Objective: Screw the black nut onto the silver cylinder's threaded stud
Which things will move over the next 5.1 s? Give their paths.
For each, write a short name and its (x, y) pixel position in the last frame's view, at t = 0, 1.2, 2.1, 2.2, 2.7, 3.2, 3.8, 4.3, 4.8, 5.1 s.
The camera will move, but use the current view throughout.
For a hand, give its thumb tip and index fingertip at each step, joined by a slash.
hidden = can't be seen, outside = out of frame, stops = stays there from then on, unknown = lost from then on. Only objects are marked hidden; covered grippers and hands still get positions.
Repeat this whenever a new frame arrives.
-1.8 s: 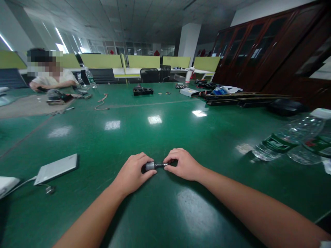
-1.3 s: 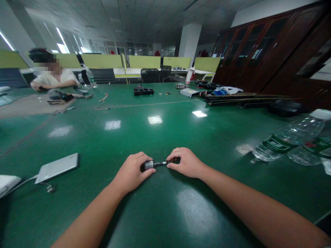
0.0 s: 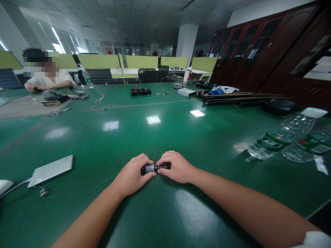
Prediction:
black nut: (166, 165) (168, 165) (171, 162) (174, 159) (172, 161) (172, 160) (168, 164) stops
right hand: (159, 171)/(156, 169) (161, 172)/(159, 168) (165, 168)/(163, 165) (168, 164)/(167, 162) (165, 167)/(163, 163) (168, 164)/(160, 159) (159, 168)/(157, 167) (157, 171)/(155, 167) stops

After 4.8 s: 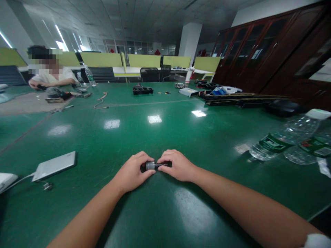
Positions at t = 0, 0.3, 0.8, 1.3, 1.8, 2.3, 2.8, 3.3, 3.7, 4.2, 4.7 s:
black nut: (167, 164) (168, 164) (169, 164) (169, 164) (172, 163) (173, 162) (175, 159) (171, 162) (168, 164) stops
right hand: (158, 169)/(156, 166) (159, 169)/(157, 167) (160, 169)/(158, 167) (161, 170)/(159, 168) (163, 168)/(162, 166) (165, 168)/(164, 166) (170, 165)/(169, 164) (164, 168)/(160, 163) (161, 169)/(158, 165) stops

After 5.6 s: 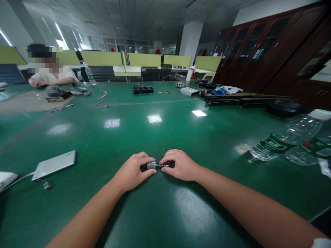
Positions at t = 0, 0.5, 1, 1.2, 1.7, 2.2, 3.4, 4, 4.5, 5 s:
black nut: (170, 164) (171, 164) (172, 162) (173, 161) (176, 160) (172, 163) (168, 164) (169, 165) (170, 164) (170, 162)
right hand: (163, 169)/(160, 166) (163, 170)/(161, 167) (164, 167)/(163, 165) (166, 167)/(164, 165) (169, 165)/(168, 163) (164, 168)/(161, 164) (159, 170)/(158, 167) (161, 170)/(159, 167) (161, 172)/(161, 167) (162, 169)/(161, 165)

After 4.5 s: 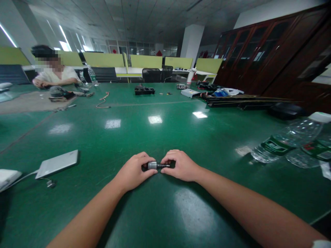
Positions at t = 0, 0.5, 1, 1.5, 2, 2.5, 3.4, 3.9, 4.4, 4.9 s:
black nut: (170, 164) (171, 163) (171, 161) (175, 158) (172, 161) (171, 163) stops
right hand: (162, 171)/(161, 167) (162, 169)/(162, 165) (164, 165)/(163, 163) (171, 161)/(169, 160) (165, 166)/(164, 163) (163, 168)/(161, 165) (160, 171)/(158, 167) (161, 170)/(159, 167) stops

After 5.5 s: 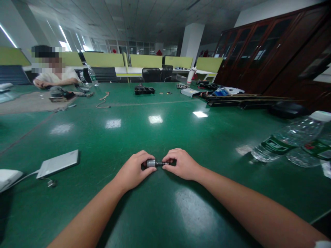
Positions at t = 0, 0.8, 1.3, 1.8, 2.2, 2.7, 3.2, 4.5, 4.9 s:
black nut: (171, 162) (176, 156) (172, 161) (170, 163) (168, 163) (169, 163) (169, 163) stops
right hand: (163, 167)/(162, 164) (172, 160)/(170, 158) (165, 165)/(163, 162) (162, 168)/(159, 164) (160, 168)/(158, 164) (160, 167)/(158, 165) (161, 167)/(159, 165) (163, 167)/(164, 165) (164, 167)/(164, 165)

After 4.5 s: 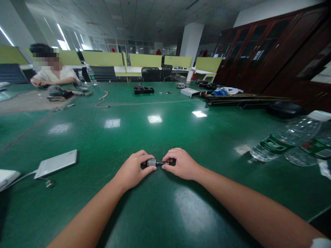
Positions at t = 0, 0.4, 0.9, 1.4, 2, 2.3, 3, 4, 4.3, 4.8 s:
right hand: (163, 166)/(163, 165) (164, 166)/(164, 164) (165, 166)/(165, 164) (166, 165)/(166, 163) (169, 163)/(168, 162) (166, 166)/(164, 162) (160, 168)/(158, 165) stops

